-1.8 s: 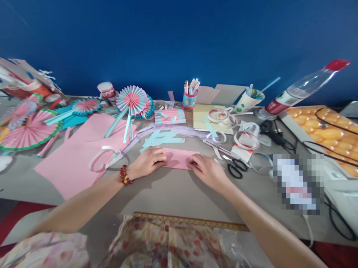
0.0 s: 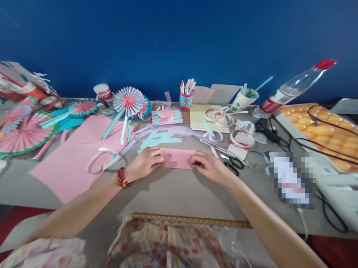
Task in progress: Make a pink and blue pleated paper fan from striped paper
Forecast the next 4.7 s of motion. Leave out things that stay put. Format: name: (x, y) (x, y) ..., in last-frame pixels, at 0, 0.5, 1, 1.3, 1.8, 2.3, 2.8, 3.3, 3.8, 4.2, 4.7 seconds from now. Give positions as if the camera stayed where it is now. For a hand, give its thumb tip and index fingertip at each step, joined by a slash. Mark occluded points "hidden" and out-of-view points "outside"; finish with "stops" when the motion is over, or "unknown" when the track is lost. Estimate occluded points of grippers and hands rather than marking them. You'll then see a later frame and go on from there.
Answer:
pink paper with blue edge stripes: (177, 159) (178, 159) (178, 158) (178, 159) (178, 158) (176, 157) (179, 150) (178, 157) (175, 162) (175, 161) (174, 159)
left hand: (166, 163)/(162, 166) (164, 165)/(175, 166) (155, 174)/(166, 168) (156, 195)/(165, 167) (149, 175)/(156, 169) (182, 165)/(185, 168) (166, 156)/(166, 157) (165, 160)/(167, 159) (162, 170)/(164, 170) (163, 164)/(163, 167) (163, 158)/(161, 161)
right hand: (194, 164)/(194, 168) (197, 168)/(188, 169) (206, 182)/(189, 170) (200, 180)/(189, 170) (197, 170)/(190, 169) (192, 175)/(187, 174) (189, 172)/(181, 164) (192, 165)/(189, 166) (191, 173)/(187, 174) (191, 167)/(187, 169) (186, 163)/(187, 164)

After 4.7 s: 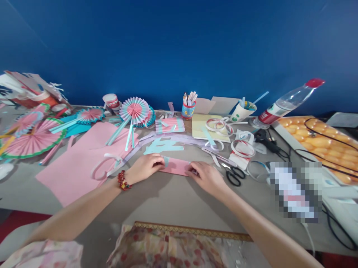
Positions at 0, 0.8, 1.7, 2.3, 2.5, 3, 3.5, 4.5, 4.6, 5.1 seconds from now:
left hand: (165, 166)/(164, 168) (163, 171)/(162, 174) (164, 169)/(162, 173) (164, 170)/(161, 175) (164, 171)/(160, 175) (162, 173)/(164, 174) (162, 173)/(170, 175) (162, 172)/(170, 175) (162, 172)/(170, 175) (160, 173)/(173, 173)

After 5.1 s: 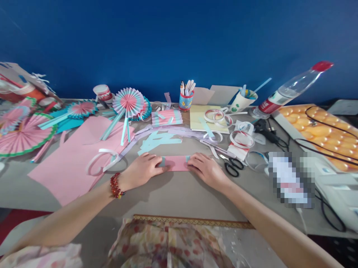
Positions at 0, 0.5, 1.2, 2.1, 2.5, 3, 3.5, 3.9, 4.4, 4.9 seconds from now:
pink paper with blue edge stripes: (175, 163) (177, 163) (175, 164) (177, 154) (183, 153) (183, 153) (179, 161) (175, 168) (174, 166) (173, 165)
left hand: (157, 166)/(171, 167) (157, 174)/(169, 171) (152, 196)/(162, 172) (148, 173)/(156, 167) (179, 165)/(184, 163) (168, 160)/(176, 156) (166, 164)/(168, 164) (161, 173)/(162, 174) (162, 165)/(162, 167) (163, 161)/(162, 164)
right hand: (190, 165)/(188, 167) (193, 166)/(183, 166) (209, 175)/(191, 168) (190, 168)/(187, 164) (177, 175)/(178, 168) (192, 169)/(182, 161) (193, 166)/(189, 169) (190, 175)/(187, 178) (187, 168)/(186, 169) (186, 165)/(186, 167)

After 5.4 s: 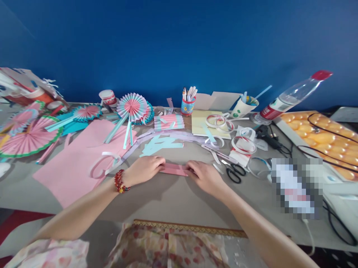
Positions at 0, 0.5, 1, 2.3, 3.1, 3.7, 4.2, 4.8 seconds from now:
left hand: (164, 167)/(161, 168) (165, 165)/(160, 167) (166, 166)/(160, 167) (164, 167)/(160, 167) (164, 167)/(160, 167) (163, 167)/(160, 167) (163, 167)/(160, 165) (161, 171)/(175, 176)
right hand: (187, 170)/(187, 172) (187, 169)/(187, 171) (187, 170)/(187, 171) (194, 169)/(195, 172) (193, 171)/(195, 173) (192, 173)/(195, 173) (194, 173)/(189, 172) (192, 180)/(184, 175)

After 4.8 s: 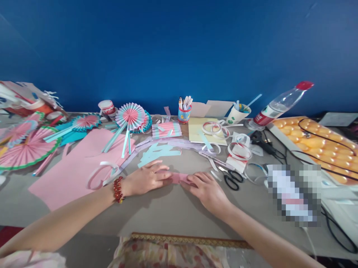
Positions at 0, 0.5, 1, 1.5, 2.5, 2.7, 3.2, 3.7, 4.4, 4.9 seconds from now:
pink paper with blue edge stripes: (178, 178) (175, 178) (175, 178) (177, 175) (183, 165) (184, 171) (179, 178) (179, 189) (176, 186) (175, 183)
right hand: (191, 188)/(182, 184) (198, 203)/(189, 185) (193, 189)/(187, 184) (191, 181)/(187, 177) (188, 180)/(187, 173) (198, 185)/(198, 164) (190, 184)/(185, 184) (195, 198)/(188, 197) (194, 185)/(189, 186) (189, 181)/(191, 186)

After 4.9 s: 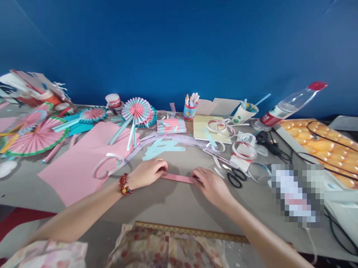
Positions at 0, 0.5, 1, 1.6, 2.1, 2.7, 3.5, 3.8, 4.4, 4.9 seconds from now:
left hand: (166, 171)/(166, 173) (165, 170)/(164, 173) (166, 169)/(164, 172) (167, 170)/(163, 173) (167, 171)/(163, 173) (166, 171)/(162, 174) (166, 172)/(162, 173) (166, 172)/(162, 173) (165, 172)/(175, 172) (174, 190)/(184, 182)
right hand: (192, 176)/(194, 181) (192, 176)/(194, 180) (191, 176)/(193, 178) (191, 176)/(193, 178) (191, 177)/(193, 178) (196, 177)/(195, 180) (199, 180)/(198, 181) (198, 180)/(197, 182) (198, 180)/(189, 178) (194, 192)/(186, 184)

